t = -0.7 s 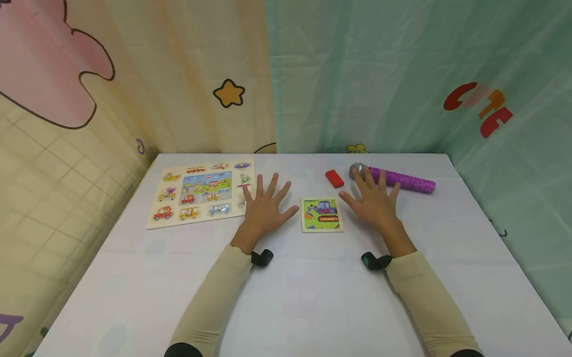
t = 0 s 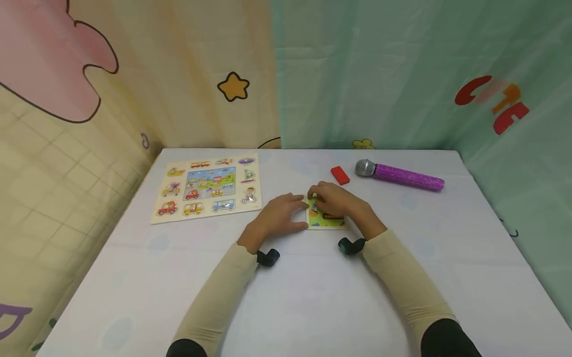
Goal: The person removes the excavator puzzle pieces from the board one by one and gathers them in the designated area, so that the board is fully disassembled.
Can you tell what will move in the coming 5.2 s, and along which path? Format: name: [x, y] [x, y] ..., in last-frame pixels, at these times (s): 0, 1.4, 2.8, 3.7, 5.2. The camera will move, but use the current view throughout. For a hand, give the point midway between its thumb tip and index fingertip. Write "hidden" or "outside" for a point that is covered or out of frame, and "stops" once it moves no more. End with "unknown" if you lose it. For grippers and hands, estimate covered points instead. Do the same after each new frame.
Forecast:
green corner puzzle piece: [312, 201] hidden [313, 199] hidden [370, 198]
right hand: [310, 201] [306, 200] [308, 200] [307, 198] [373, 194]

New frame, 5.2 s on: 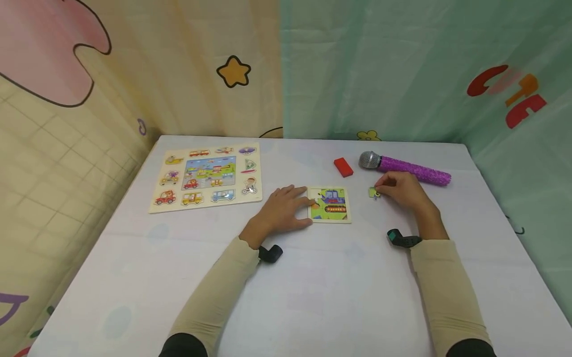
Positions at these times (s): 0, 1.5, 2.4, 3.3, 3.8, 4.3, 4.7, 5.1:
green and purple cab puzzle piece: [329, 194] [322, 192] [327, 191] [339, 178] [393, 184] [393, 192] stops
right hand: [377, 189] [317, 195] [324, 192] [344, 179] [399, 185] stops

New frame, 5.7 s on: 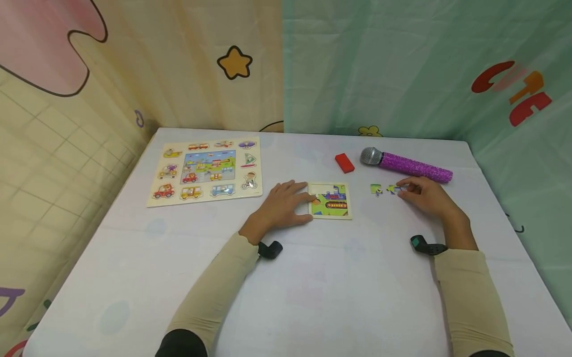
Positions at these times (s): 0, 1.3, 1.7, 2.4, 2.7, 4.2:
green and blue corner puzzle piece: [341, 188] [339, 189] [340, 189] [340, 189] [340, 187] [420, 190]
right hand: [398, 189] [334, 190] [335, 190] [335, 189] [336, 188] [422, 180]

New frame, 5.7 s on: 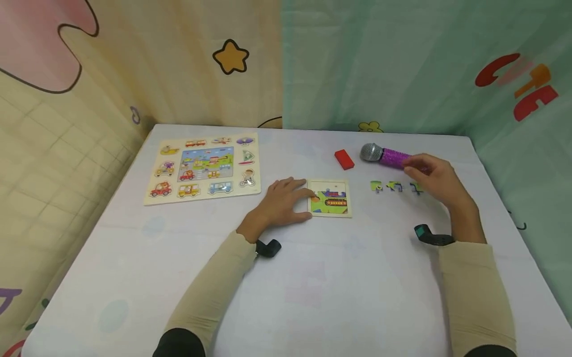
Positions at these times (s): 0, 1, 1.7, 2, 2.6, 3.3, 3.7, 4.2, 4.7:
green and orange bucket puzzle piece: [318, 198] [318, 197] [318, 198] [317, 197] [319, 195] [372, 200] [382, 203] stops
right hand: [402, 168] [321, 196] [322, 196] [322, 195] [324, 188] [376, 195] [385, 198] stops

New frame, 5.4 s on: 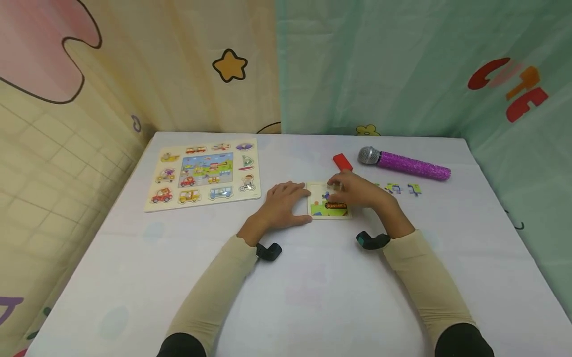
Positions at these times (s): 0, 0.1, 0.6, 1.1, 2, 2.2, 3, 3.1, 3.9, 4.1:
purple and red center puzzle piece: [327, 199] [328, 199] [328, 199] [327, 198] [330, 197] [330, 195] [390, 193] [396, 191] [401, 201] [398, 205]
right hand: [327, 195] [324, 198] [325, 199] [325, 197] [330, 194] [332, 192] [393, 192] [398, 192] [406, 200] [404, 204]

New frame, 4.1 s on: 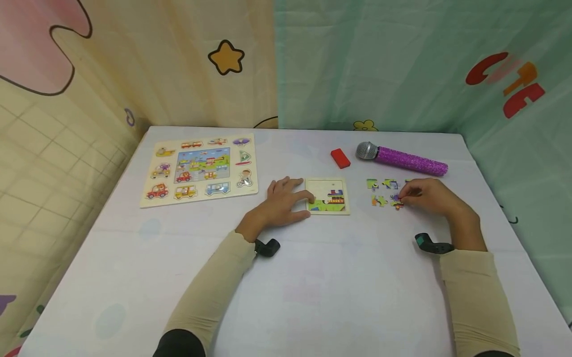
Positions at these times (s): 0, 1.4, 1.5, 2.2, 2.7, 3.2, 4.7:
purple and orange track puzzle piece: [337, 196] [338, 196] [337, 196] [338, 193] [360, 184] [418, 201] [415, 202]
right hand: [401, 200] [337, 194] [338, 196] [342, 191] [366, 181] [421, 196] [407, 192]

